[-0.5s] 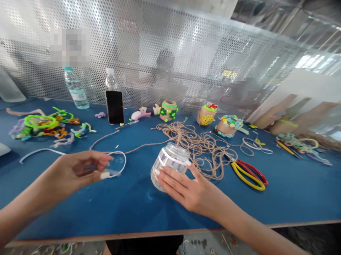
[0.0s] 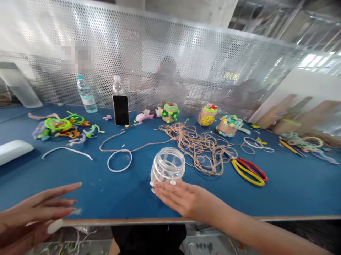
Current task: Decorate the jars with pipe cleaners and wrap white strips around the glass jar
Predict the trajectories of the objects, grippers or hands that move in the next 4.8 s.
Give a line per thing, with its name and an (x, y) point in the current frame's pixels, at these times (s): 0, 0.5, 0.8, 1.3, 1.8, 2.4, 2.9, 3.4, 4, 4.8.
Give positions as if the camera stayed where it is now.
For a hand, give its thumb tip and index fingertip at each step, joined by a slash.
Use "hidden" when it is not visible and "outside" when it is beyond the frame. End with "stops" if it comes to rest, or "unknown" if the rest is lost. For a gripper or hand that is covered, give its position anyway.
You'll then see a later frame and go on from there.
clear glass jar with white strips: (168, 169) (166, 177) (166, 177) (166, 177) (166, 177) (166, 177) (166, 177) (161, 174) (154, 172) (154, 170)
short translucent tape scrap: (114, 187) (99, 234) outside hidden hidden hidden outside hidden hidden hidden
right hand: (171, 196)/(155, 193) outside/(101, 228) outside (126, 249)/(145, 202) outside/(145, 197) (258, 225)/(238, 241) (340, 226)/outside unknown

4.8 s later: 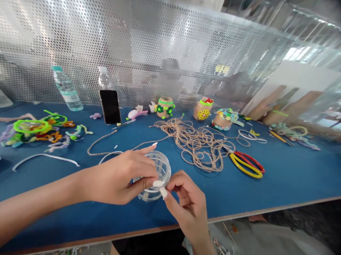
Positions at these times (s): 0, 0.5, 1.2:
right hand: (165, 192)/(167, 195) (167, 191)/(168, 196) (169, 187)/(170, 186)

